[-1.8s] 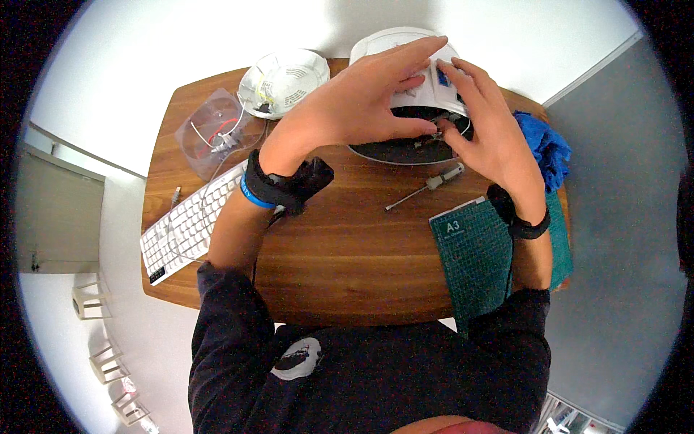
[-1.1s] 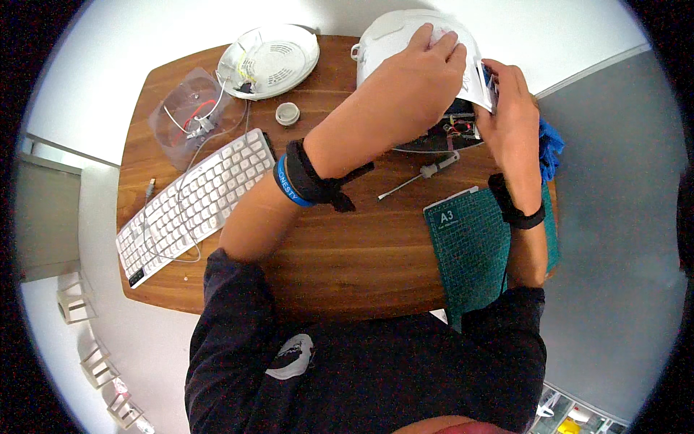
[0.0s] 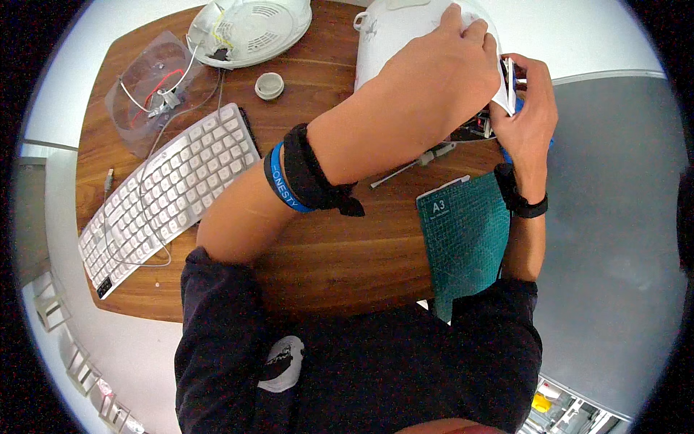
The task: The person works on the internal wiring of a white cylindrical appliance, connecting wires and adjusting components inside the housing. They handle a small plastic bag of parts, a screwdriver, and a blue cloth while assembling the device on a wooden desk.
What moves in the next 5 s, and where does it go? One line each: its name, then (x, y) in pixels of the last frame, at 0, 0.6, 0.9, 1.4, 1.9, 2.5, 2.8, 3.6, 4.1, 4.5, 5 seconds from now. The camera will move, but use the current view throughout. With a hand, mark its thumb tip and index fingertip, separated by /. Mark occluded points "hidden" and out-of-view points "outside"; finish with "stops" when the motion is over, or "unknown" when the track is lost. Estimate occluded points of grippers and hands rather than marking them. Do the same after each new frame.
white rice cooker body: (432, 60) (432, 61) (433, 62) (431, 61) (432, 60) (429, 54) (429, 54) (414, 44) (399, 43) (401, 37) (418, 50)
left hand: (476, 80)/(478, 51) (473, 80)/(477, 50) (476, 79)/(481, 49) (473, 75)/(477, 49) (471, 82)/(477, 47) (398, 55)/(447, 8) (389, 52)/(478, 11) (387, 43)/(465, 12) (369, 42)/(446, 3) (329, 36)/outside (375, 53)/(435, 18)
right hand: (491, 84)/(508, 55) (491, 86)/(506, 59) (494, 87)/(506, 61) (497, 87)/(508, 65) (491, 90)/(505, 64) (468, 104)/(496, 50) (470, 93)/(489, 45) (458, 66)/(473, 23) (443, 64)/(452, 16) (414, 82)/(449, 15) (429, 94)/(451, 25)

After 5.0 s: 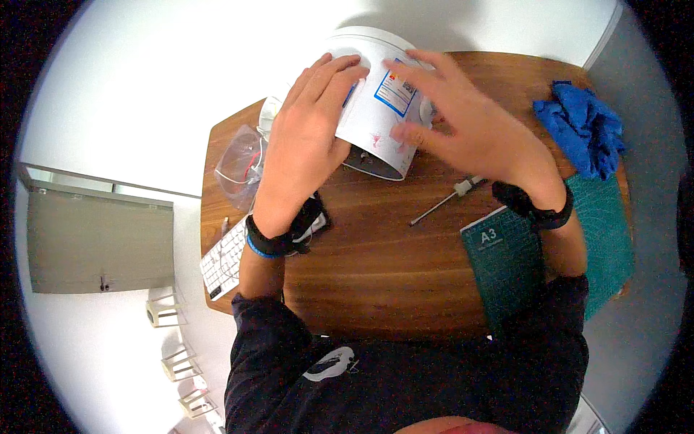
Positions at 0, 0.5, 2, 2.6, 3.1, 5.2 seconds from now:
white rice cooker body: (374, 101) (382, 112) (389, 124) (391, 125) (387, 128) (406, 97)
left hand: (348, 119)/(367, 68) (356, 127)/(379, 96) (348, 127)/(379, 102) (348, 128)/(372, 96) (348, 161)/(374, 108) (383, 151)/(395, 88)
right hand: (399, 133)/(397, 59) (415, 91)/(418, 41) (416, 98)/(423, 55) (411, 91)/(445, 71) (405, 96)/(447, 75) (473, 81)/(455, 50)

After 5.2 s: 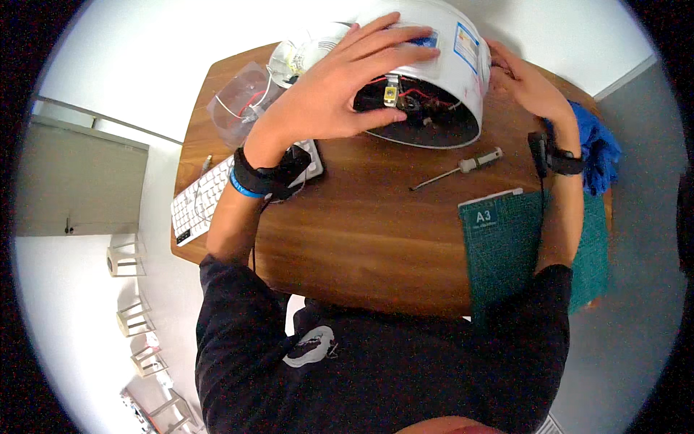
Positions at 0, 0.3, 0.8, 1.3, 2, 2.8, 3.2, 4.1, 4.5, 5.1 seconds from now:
white rice cooker body: (421, 71) (420, 72) (419, 69) (461, 71) stops
metal bracket with white wires: hidden hidden (239, 118) (239, 118) (235, 115) (228, 110) (335, 136) (364, 169) (361, 161) (361, 161)
left hand: (405, 108)/(437, 53) (410, 114)/(430, 33) (384, 87)/(417, 33) (338, 113)/(342, 64) (273, 116)/(265, 109) (221, 88)/(225, 90) (337, 144)/(333, 129) (361, 185)/(363, 169) (257, 106)/(259, 95) (262, 108)/(263, 106)
right hand: (489, 73)/(479, 42) (492, 117)/(484, 99) (491, 171)/(491, 125) (526, 125)/(524, 111) (508, 176)/(502, 149) (479, 183)/(475, 144) (479, 188)/(477, 150) (481, 184)/(473, 145) (482, 185)/(477, 151) (483, 183)/(478, 152)

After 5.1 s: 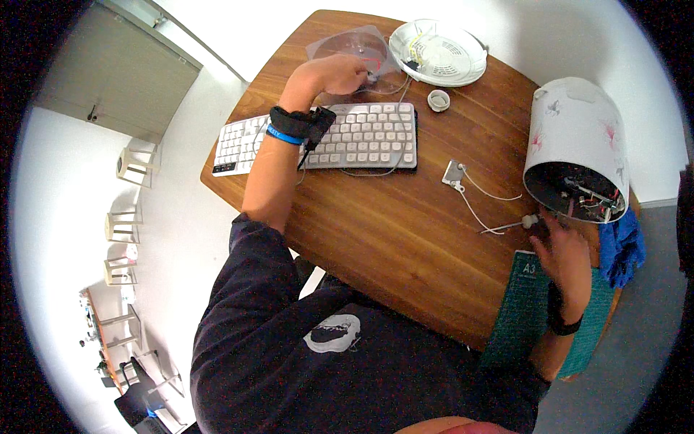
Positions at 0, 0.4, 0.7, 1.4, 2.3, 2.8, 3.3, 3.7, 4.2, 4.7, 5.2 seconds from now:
left hand: (364, 76)/(363, 74) (360, 66)/(359, 62) (350, 60)/(350, 51) (345, 65)/(345, 64) (349, 66)/(353, 63) (345, 60)/(347, 57) (340, 64)/(342, 58) (343, 74)/(345, 69) (347, 73)/(348, 66) (343, 73)/(344, 66) (388, 110)/(386, 96)
right hand: (538, 241)/(544, 212) (542, 243)/(550, 211) (545, 239)/(548, 198) (413, 116)/(415, 111) (381, 63)/(379, 60) (388, 69)/(387, 66) (386, 69)/(384, 65) (387, 73)/(384, 68) (375, 69)/(379, 64) (372, 72)/(370, 67) (456, 125)/(453, 117)

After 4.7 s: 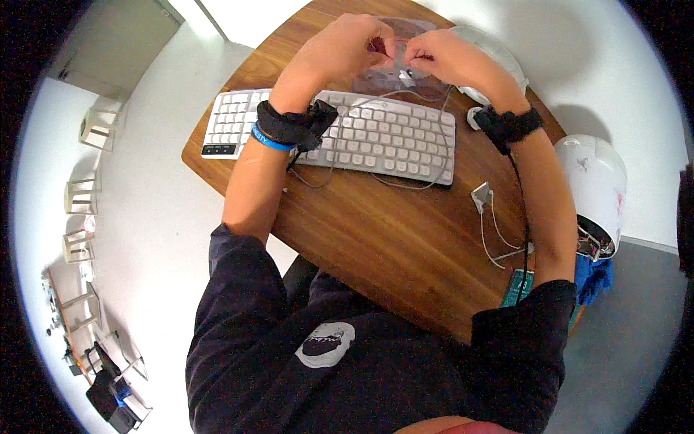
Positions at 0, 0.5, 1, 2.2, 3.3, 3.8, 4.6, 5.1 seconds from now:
left hand: (386, 61)/(389, 53) (450, 127)/(452, 112) (475, 172)/(484, 168) (489, 182)/(499, 178) (483, 202)/(488, 195) (480, 206)/(483, 199) (481, 213)/(480, 205) (475, 211)/(476, 206)
right hand: (414, 67)/(413, 60) (498, 153)/(496, 144) (512, 194)/(509, 185) (516, 214)/(509, 195) (413, 73)/(409, 69) (417, 72)/(416, 67) (384, 82)/(377, 75) (399, 69)/(396, 66)

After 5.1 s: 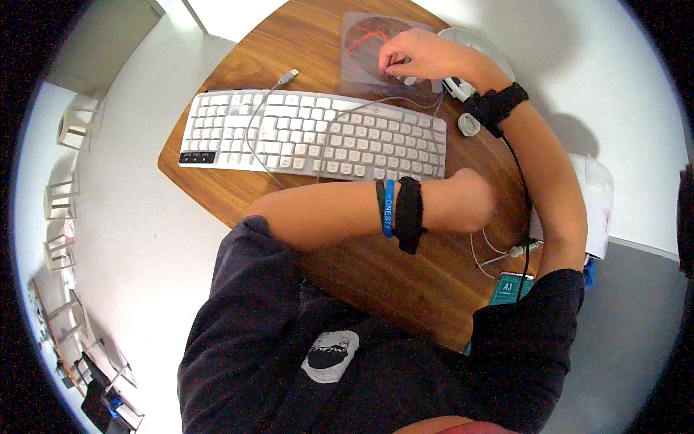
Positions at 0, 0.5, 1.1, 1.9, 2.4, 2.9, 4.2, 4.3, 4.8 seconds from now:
left hand: (464, 218)/(465, 212) (468, 203)/(481, 196) (466, 194)/(470, 190) (497, 221)/(504, 213) (517, 236)/(524, 230) (543, 247)/(569, 254) (502, 212)/(505, 204) (498, 221)/(501, 214) (480, 224)/(481, 222)
right hand: (391, 69)/(388, 66) (479, 98)/(478, 94) (506, 219)/(503, 204) (496, 239)/(500, 226) (512, 238)/(518, 231) (501, 256)/(507, 247) (505, 242)/(508, 235) (505, 242)/(507, 234) (500, 260)/(504, 246)

